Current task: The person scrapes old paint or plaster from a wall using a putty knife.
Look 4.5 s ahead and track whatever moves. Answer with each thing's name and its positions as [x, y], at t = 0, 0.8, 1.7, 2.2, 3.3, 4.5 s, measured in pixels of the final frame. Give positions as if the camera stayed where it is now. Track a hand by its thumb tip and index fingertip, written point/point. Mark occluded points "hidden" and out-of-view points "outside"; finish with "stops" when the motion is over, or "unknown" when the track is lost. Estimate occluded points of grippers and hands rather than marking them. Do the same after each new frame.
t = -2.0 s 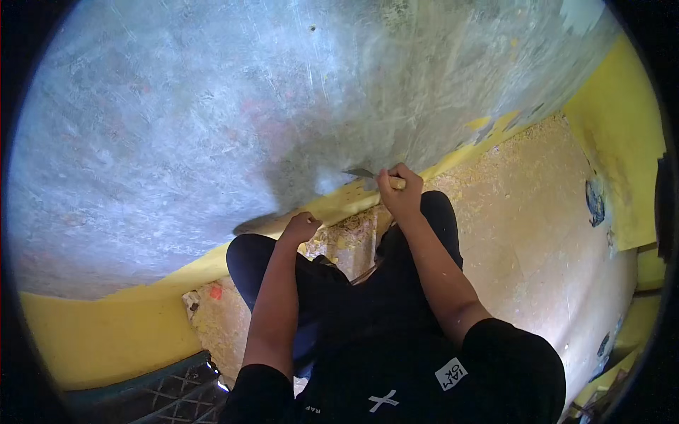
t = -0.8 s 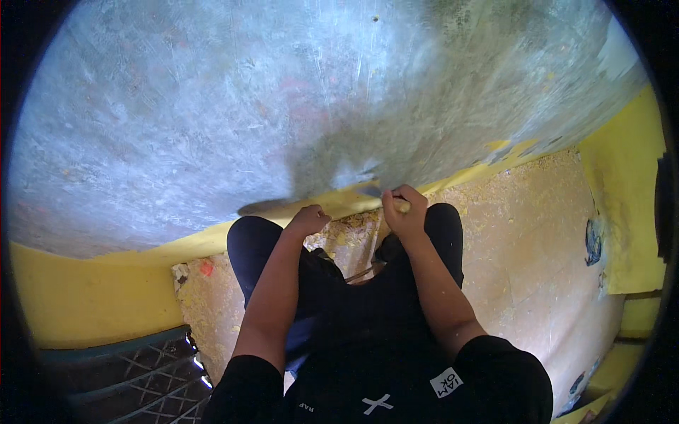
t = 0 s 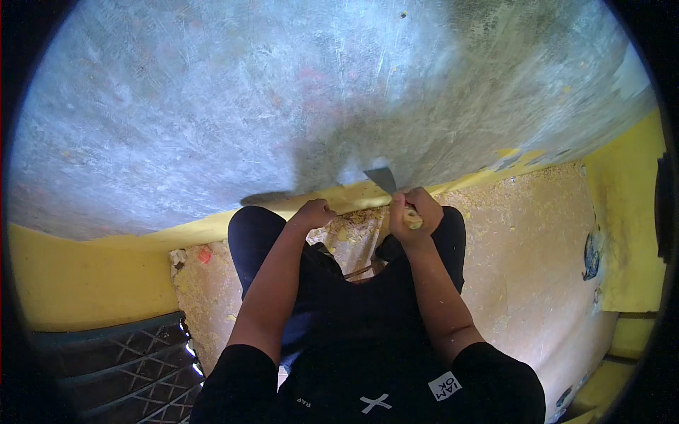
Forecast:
putty knife with wooden handle: [395, 194] [393, 187] [391, 195] [387, 189] [393, 210] [380, 195]
left hand: [336, 213]/[326, 212] [335, 211]/[326, 210] [334, 212]/[327, 210] [336, 211]/[328, 209] [332, 213]/[324, 216] [368, 202]/[349, 188]
right hand: [399, 189]/[404, 197] [394, 190]/[396, 190] [387, 191]/[388, 193] [385, 191]/[389, 188] [393, 192]/[393, 200] [380, 191]/[384, 193]

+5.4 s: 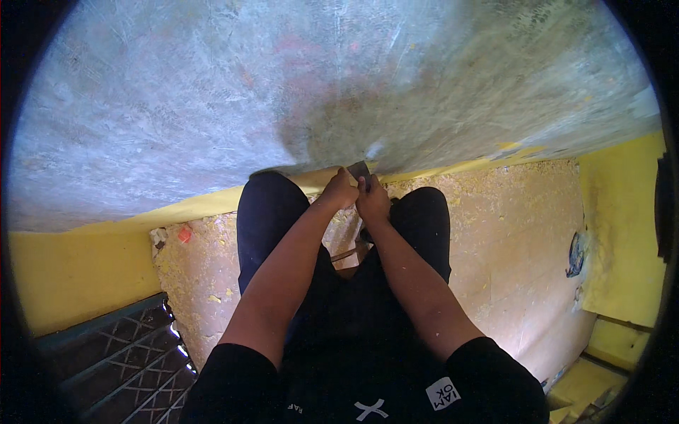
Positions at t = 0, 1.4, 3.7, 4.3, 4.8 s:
putty knife with wooden handle: [363, 180] [352, 203] [321, 175] [322, 196] [330, 194]
left hand: [361, 185]/[344, 173] [351, 191]/[342, 202] [301, 199]/[298, 192] [323, 189]/[330, 192] [334, 187]/[334, 192]
right hand: [361, 178]/[370, 180] [338, 195]/[342, 200] [322, 188]/[322, 182] [327, 203]/[335, 204] [331, 199]/[326, 211]

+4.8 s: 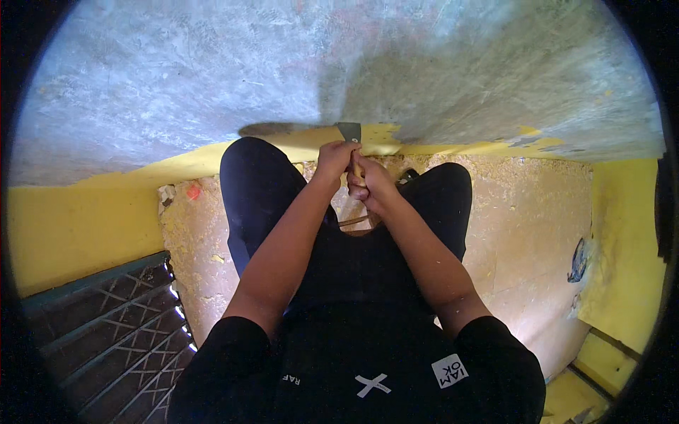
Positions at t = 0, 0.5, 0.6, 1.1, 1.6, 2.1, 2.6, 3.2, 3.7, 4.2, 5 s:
left hand: [358, 144]/[357, 149] [354, 136]/[358, 138] [346, 137]/[350, 140] [363, 143]/[364, 148] [356, 139]/[357, 143] [355, 146]/[357, 152] [357, 137]/[357, 141] [357, 148]/[358, 153] [369, 160]/[368, 159] [357, 145]/[354, 148] [368, 155]/[361, 156]
right hand: [355, 154]/[348, 165] [356, 136]/[352, 147] [347, 136]/[346, 150] [359, 152]/[352, 161] [353, 144]/[347, 155] [356, 155]/[348, 165] [357, 144]/[348, 151] [357, 158]/[352, 168] [363, 161]/[359, 166] [353, 157]/[348, 164] [350, 180]/[353, 188]

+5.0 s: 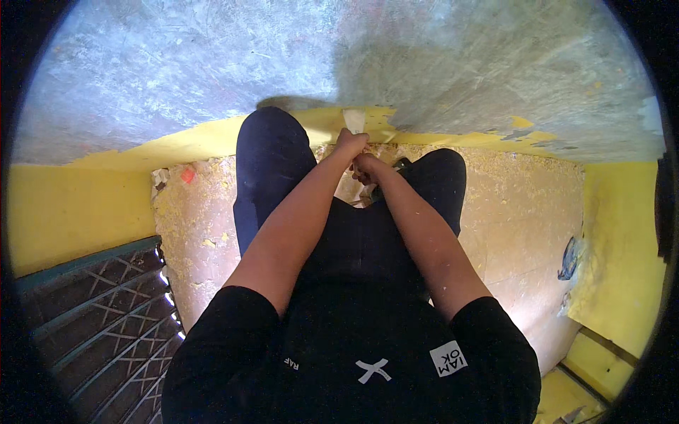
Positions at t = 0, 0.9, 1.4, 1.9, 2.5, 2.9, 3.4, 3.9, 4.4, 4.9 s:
left hand: [366, 137]/[359, 139] [352, 141]/[343, 138] [356, 141]/[342, 135] [350, 139]/[339, 131] [357, 134]/[344, 126] [357, 136]/[349, 125] [358, 135]/[348, 125] [357, 134]/[346, 125] [343, 138]/[331, 130] [349, 147]/[329, 149]
right hand: [347, 160]/[349, 168] [331, 156]/[336, 166] [334, 155]/[336, 162] [340, 157]/[347, 163] [334, 157]/[339, 161] [343, 149]/[346, 159] [345, 150]/[347, 163] [342, 150]/[345, 161] [335, 149]/[337, 156] [342, 147]/[342, 154]

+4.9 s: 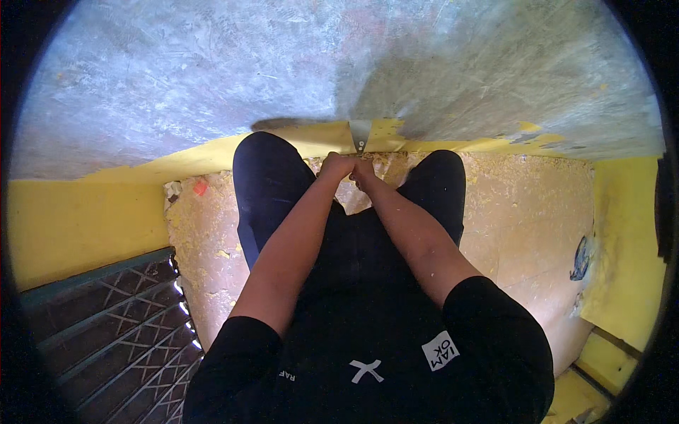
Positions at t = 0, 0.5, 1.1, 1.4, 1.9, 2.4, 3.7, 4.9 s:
putty knife with wooden handle: [361, 147] [389, 125] [375, 146] [361, 145] [367, 154] [401, 148] [366, 150] [347, 139]
left hand: [356, 159]/[337, 161] [358, 160]/[346, 161] [378, 144]/[370, 139] [365, 141]/[352, 135] [365, 138]/[368, 141] [378, 159]/[370, 155] [340, 143]/[334, 143] [346, 136]/[348, 140]
right hand: [349, 158]/[349, 165] [371, 126]/[367, 133] [369, 179]/[375, 181] [360, 174]/[363, 175] [366, 152]/[362, 157] [402, 143]/[393, 148] [364, 146]/[355, 150] [348, 146]/[356, 138]

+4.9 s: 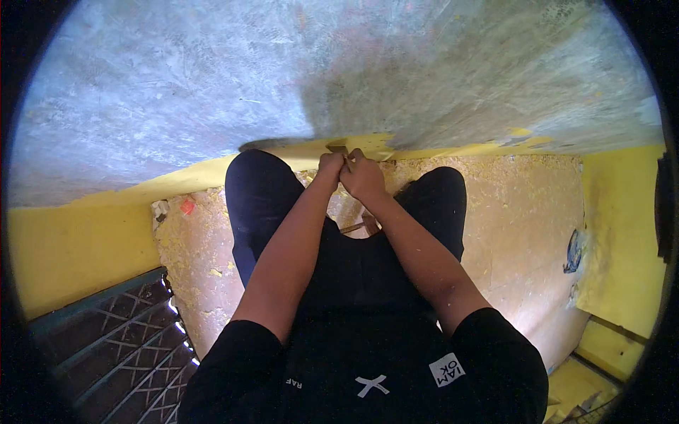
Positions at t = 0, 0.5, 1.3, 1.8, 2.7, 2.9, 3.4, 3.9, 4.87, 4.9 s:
putty knife with wooden handle: [345, 158] [355, 155] [361, 154] [374, 165] [363, 152] [368, 154] [354, 150] [371, 162] [334, 171] [328, 173]
left hand: [343, 154]/[345, 158] [355, 149]/[358, 154] [360, 149]/[363, 151] [366, 154]/[373, 163] [369, 190]/[370, 175] [374, 189]/[372, 180] [353, 182]/[345, 182] [367, 188]/[364, 185] [355, 239]/[352, 238] [346, 246]/[346, 246]
right hand: [347, 166]/[355, 157] [355, 162]/[362, 152] [360, 163]/[367, 153] [375, 172]/[384, 163] [365, 157]/[374, 157] [376, 153]/[383, 153] [358, 150]/[367, 144] [369, 153]/[379, 147] [339, 172]/[347, 163] [323, 175]/[331, 165]

